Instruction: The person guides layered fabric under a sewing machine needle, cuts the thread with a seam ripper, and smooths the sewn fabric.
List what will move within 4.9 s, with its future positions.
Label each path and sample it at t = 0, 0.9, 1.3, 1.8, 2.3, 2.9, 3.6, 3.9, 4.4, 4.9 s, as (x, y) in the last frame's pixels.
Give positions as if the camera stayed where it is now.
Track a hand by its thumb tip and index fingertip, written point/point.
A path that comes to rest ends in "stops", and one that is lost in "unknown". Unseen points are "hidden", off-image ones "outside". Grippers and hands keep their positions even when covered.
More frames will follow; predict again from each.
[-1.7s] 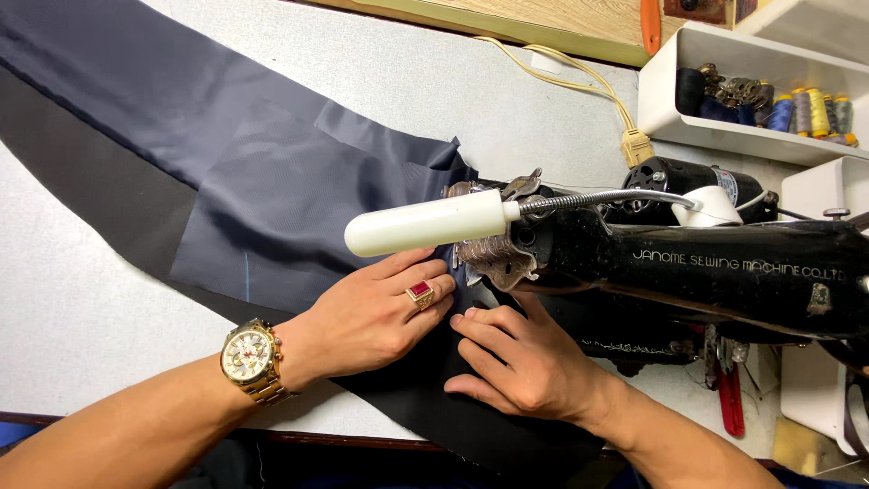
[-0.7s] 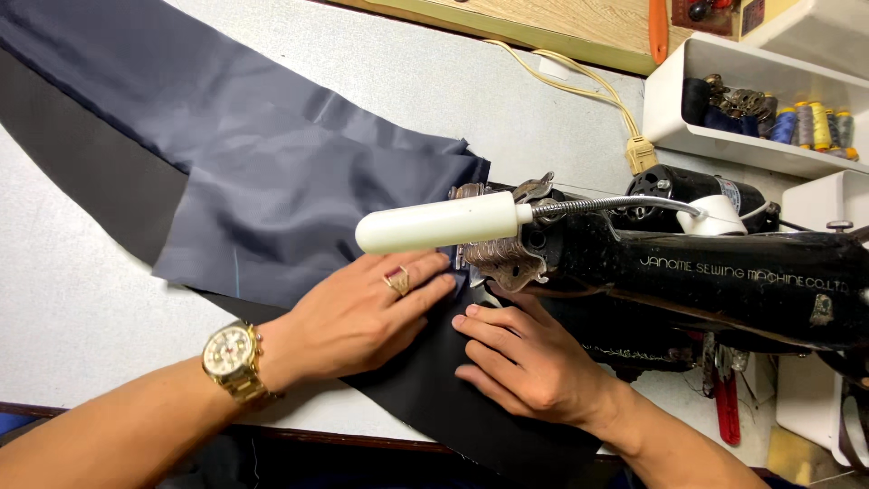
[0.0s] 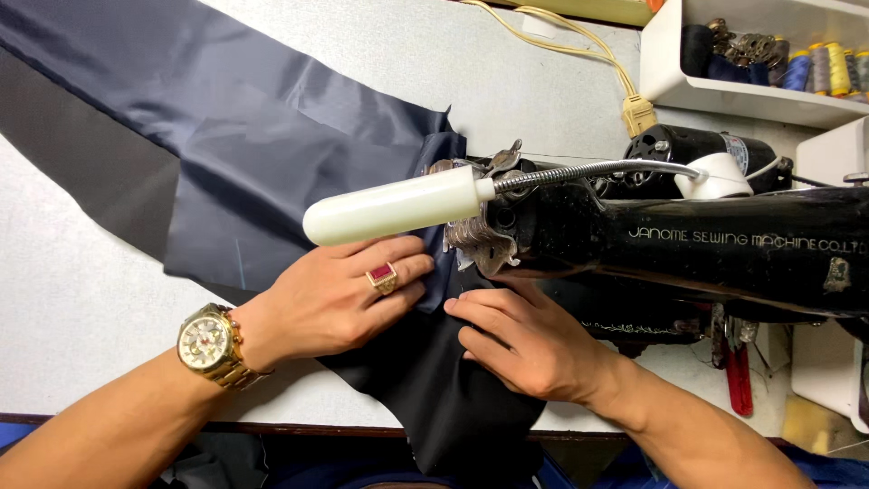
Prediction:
layered navy and black fabric: (265, 177) (283, 189) (278, 187) (279, 188) (280, 191) (277, 187) (305, 155) (300, 166) stops
left hand: (414, 293)/(416, 283) (433, 306)/(432, 302) (425, 299)/(428, 294) (436, 306)/(427, 299) (434, 304)/(436, 297) (427, 295)/(430, 289) (418, 287)/(404, 290) (423, 295)/(418, 289) (427, 308)/(418, 308) (423, 301)/(411, 303)
right hand: (460, 346)/(468, 335) (461, 347)/(469, 334) (457, 348)/(461, 334) (452, 347)/(457, 329) (452, 347)/(458, 330) (452, 343)/(454, 328) (448, 349)/(447, 331) (451, 354)/(452, 337) stops

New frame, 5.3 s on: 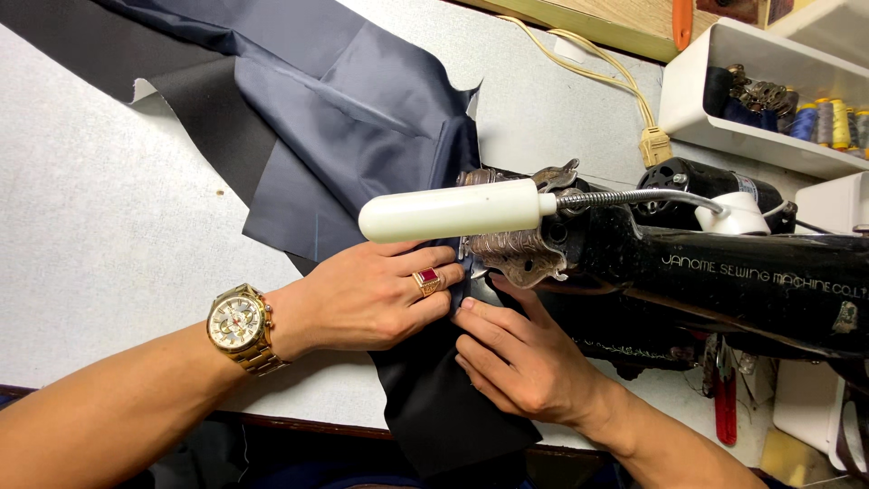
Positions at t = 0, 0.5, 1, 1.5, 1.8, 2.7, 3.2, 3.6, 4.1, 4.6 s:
layered navy and black fabric: (334, 156) (341, 157) (340, 159) (343, 158) (342, 160) (347, 149) (350, 152) (353, 154) (354, 156) (356, 148)
left hand: (442, 301)/(430, 300) (421, 265)/(433, 258) (442, 297)/(435, 283) (447, 316)/(431, 313) (447, 316)/(441, 312) (438, 310)/(444, 292) (444, 310)/(425, 306) (449, 319)/(434, 317) (453, 319)/(442, 315) (448, 309)/(438, 307)

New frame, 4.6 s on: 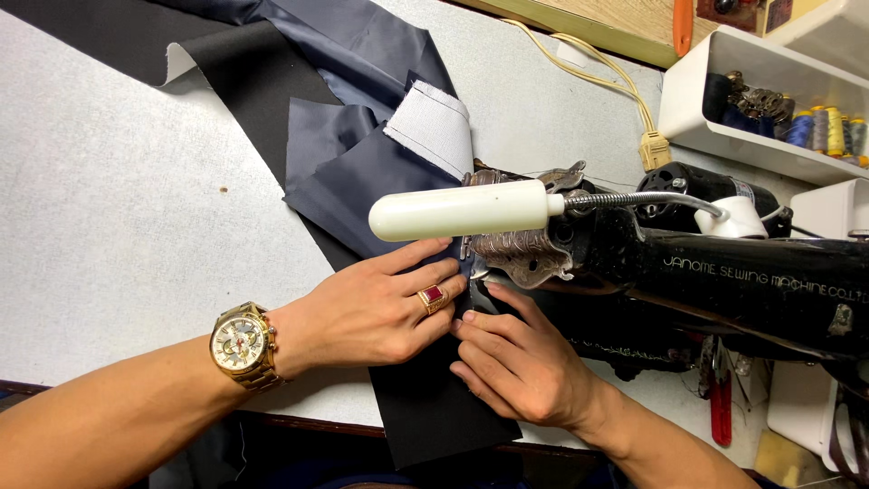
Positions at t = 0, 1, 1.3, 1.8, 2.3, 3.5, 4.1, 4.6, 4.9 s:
layered navy and black fabric: (361, 149) (359, 150) (358, 143) (360, 139) (358, 141) (364, 132) (358, 130) (371, 150) (368, 157)
left hand: (450, 310)/(440, 308) (452, 311)/(447, 306) (449, 309)/(448, 301) (450, 311)/(446, 305) (450, 307)/(448, 297) (408, 226)/(405, 231) (407, 191)/(425, 178) (378, 335)/(368, 336) (436, 319)/(445, 293)

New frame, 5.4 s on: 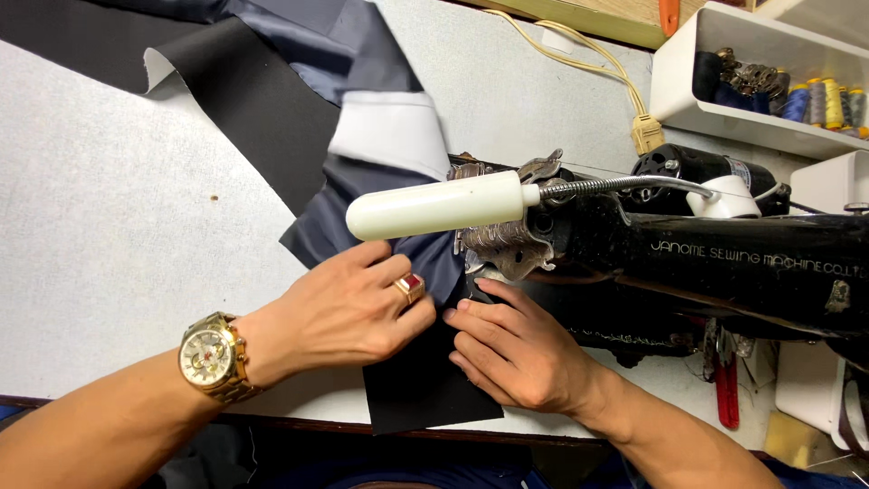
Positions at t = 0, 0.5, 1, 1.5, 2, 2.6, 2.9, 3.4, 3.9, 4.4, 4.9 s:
left hand: (423, 296)/(401, 306) (433, 311)/(408, 313) (429, 317)/(415, 311) (427, 314)/(420, 304) (437, 314)/(428, 312) (436, 309)/(432, 306) (438, 314)/(428, 313) stops

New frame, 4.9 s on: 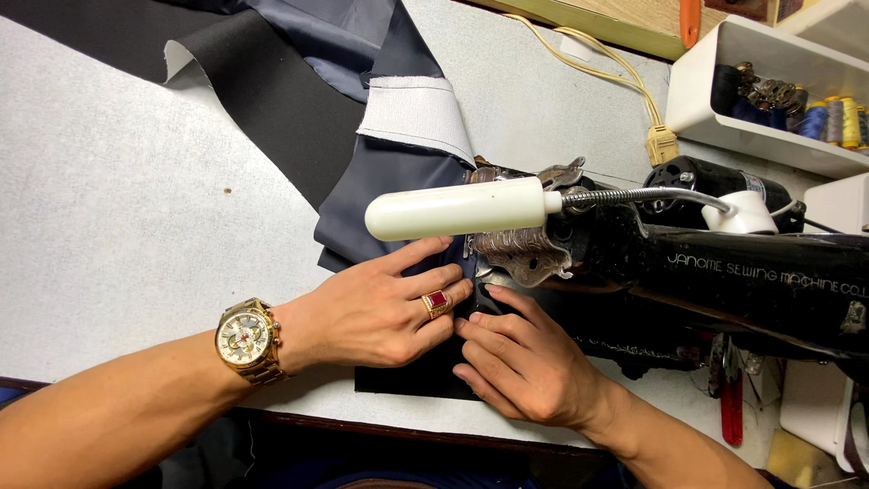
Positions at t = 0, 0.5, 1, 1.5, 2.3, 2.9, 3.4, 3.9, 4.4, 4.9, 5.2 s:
left hand: (453, 319)/(438, 317) (453, 318)/(440, 313) (455, 317)/(437, 318) (453, 315)/(442, 313) (456, 321)/(444, 318) (454, 318)/(448, 313) (454, 313)/(454, 305) (444, 292)/(457, 276) (454, 323)/(439, 322) (459, 333)/(450, 329) (457, 329)/(444, 328)

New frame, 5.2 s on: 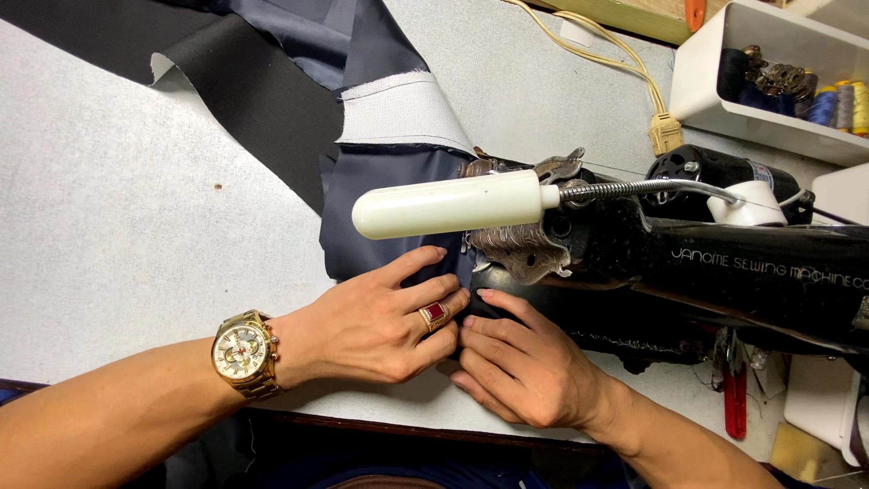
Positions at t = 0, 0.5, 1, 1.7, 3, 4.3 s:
layered navy and black fabric: (356, 148) (356, 144) (359, 139) (361, 139) (369, 121) (373, 127)
left hand: (453, 327)/(440, 326) (451, 321)/(439, 316) (450, 326)/(438, 324) (451, 324)/(450, 319) (439, 292)/(450, 280) (450, 311)/(439, 305)
right hand: (451, 377)/(466, 355) (448, 369)/(464, 349) (450, 370)/(467, 349) (448, 371)/(468, 352) (449, 358)/(468, 338) (463, 348)/(477, 331)

